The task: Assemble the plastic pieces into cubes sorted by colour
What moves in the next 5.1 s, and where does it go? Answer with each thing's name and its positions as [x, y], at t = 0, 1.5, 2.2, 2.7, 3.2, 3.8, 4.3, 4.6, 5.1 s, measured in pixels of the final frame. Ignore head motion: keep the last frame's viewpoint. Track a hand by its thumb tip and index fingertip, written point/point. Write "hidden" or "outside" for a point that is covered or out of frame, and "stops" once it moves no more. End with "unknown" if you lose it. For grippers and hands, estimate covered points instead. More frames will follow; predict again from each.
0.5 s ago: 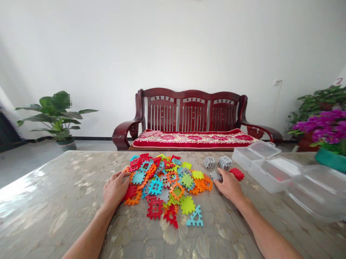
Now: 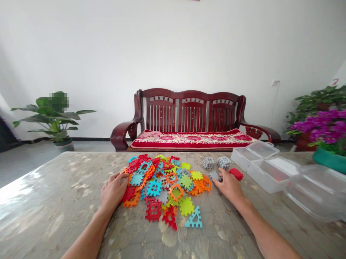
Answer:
grey square plastic piece: [214, 176] [209, 160] stops
lime green square piece: [197, 175] [197, 175] [203, 179] [203, 179] [204, 177] [204, 178] [204, 175] [203, 178] [196, 181]
right hand: [216, 178]/[218, 169] [200, 178]/[199, 168] [200, 180]/[197, 175] [199, 178]/[197, 175] [200, 177]/[197, 176] [199, 178]/[197, 176] [201, 176]/[198, 175] [199, 179]/[197, 175] [192, 182]/[190, 173]

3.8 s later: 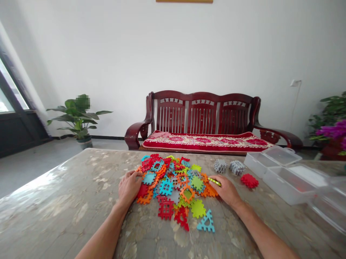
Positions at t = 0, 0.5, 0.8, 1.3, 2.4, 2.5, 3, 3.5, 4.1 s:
lime green square piece: [215, 181] [215, 179] [214, 181] [207, 183] hidden hidden [207, 191] stops
grey square plastic piece: hidden hidden hidden hidden hidden [176, 168] [224, 171] [225, 179] [227, 180]
orange square frame piece: hidden hidden hidden [208, 191] [226, 194] stops
right hand: [211, 182]/[208, 179] [212, 179]/[208, 178] [210, 182]/[208, 178] [203, 185]/[201, 175] [172, 174]/[170, 178] [178, 168]/[175, 172] [230, 176]/[224, 173] [223, 181]/[227, 175] [229, 183]/[228, 175]

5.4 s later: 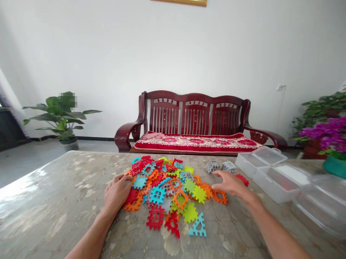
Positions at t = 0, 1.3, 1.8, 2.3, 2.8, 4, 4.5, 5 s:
grey square plastic piece: [167, 204] [167, 204] [167, 204] [167, 204] hidden [213, 179] [214, 180] [214, 175]
orange square frame piece: [220, 196] [207, 187] [202, 182] hidden hidden hidden hidden hidden
blue square window piece: [157, 195] [157, 195] [157, 195] [157, 195] [151, 197] [170, 203] stops

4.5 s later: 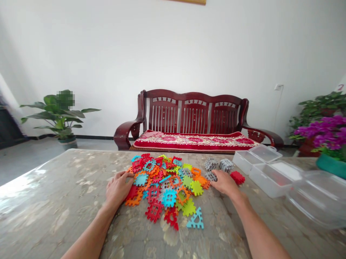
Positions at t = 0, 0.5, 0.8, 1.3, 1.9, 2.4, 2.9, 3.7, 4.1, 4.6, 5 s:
grey square plastic piece: [211, 176] [212, 171] [215, 159] [210, 159] [208, 160] [210, 161] [210, 161] hidden hidden hidden hidden
grey square plastic piece: [185, 173] [185, 173] [185, 173] [185, 173] [185, 173] [186, 172] [194, 167] [213, 159] stops
lime green square piece: [188, 181] [188, 181] [188, 181] [188, 181] [188, 181] [188, 181] [188, 181] [188, 181] [188, 181] [188, 184] [200, 171]
right hand: [213, 181]/[211, 174] [214, 177]/[212, 169] [215, 162]/[217, 155] [208, 159]/[214, 156] [207, 161]/[212, 158] [192, 177]/[183, 166] [195, 171]/[190, 160] [215, 162]/[209, 154] [195, 178]/[191, 171] [190, 191]/[184, 176] [199, 176]/[198, 166]

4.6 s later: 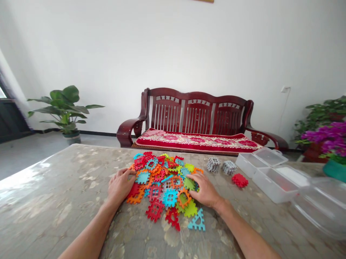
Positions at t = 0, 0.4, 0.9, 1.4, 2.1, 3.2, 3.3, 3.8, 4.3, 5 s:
lime green square piece: [190, 184] [202, 172] [204, 172] [197, 173] [198, 177] [195, 181] stops
solid orange square piece: hidden hidden hidden hidden hidden [205, 179] [206, 179] [208, 177] [223, 182] [225, 180]
right hand: [192, 192]/[186, 176] [201, 177]/[201, 167] [203, 177]/[203, 167] [200, 174]/[200, 164] [201, 181]/[198, 172] [203, 182]/[203, 179] [203, 182]/[204, 178] [207, 173]/[209, 174] [228, 187]/[223, 179] [223, 183]/[223, 178]

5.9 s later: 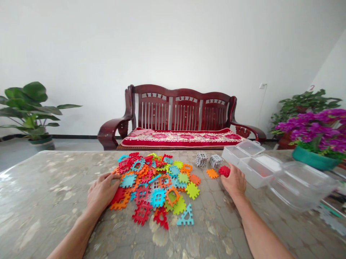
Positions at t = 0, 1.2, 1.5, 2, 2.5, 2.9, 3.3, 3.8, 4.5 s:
orange square cutout piece: hidden hidden [186, 169] [186, 169] [196, 172] [193, 171] [196, 172] [211, 170] [211, 172]
left hand: [117, 179]/[119, 177] [118, 178]/[119, 177] [117, 177]/[119, 176] [127, 176]/[129, 172] [122, 176]/[125, 173] stops
right hand: [225, 174]/[228, 163] [226, 171]/[229, 164] [205, 171]/[202, 166] [189, 169]/[187, 171] [199, 167]/[196, 166] [193, 173]/[193, 169] [196, 173]/[194, 166] [211, 173]/[211, 160] [210, 174]/[211, 165]

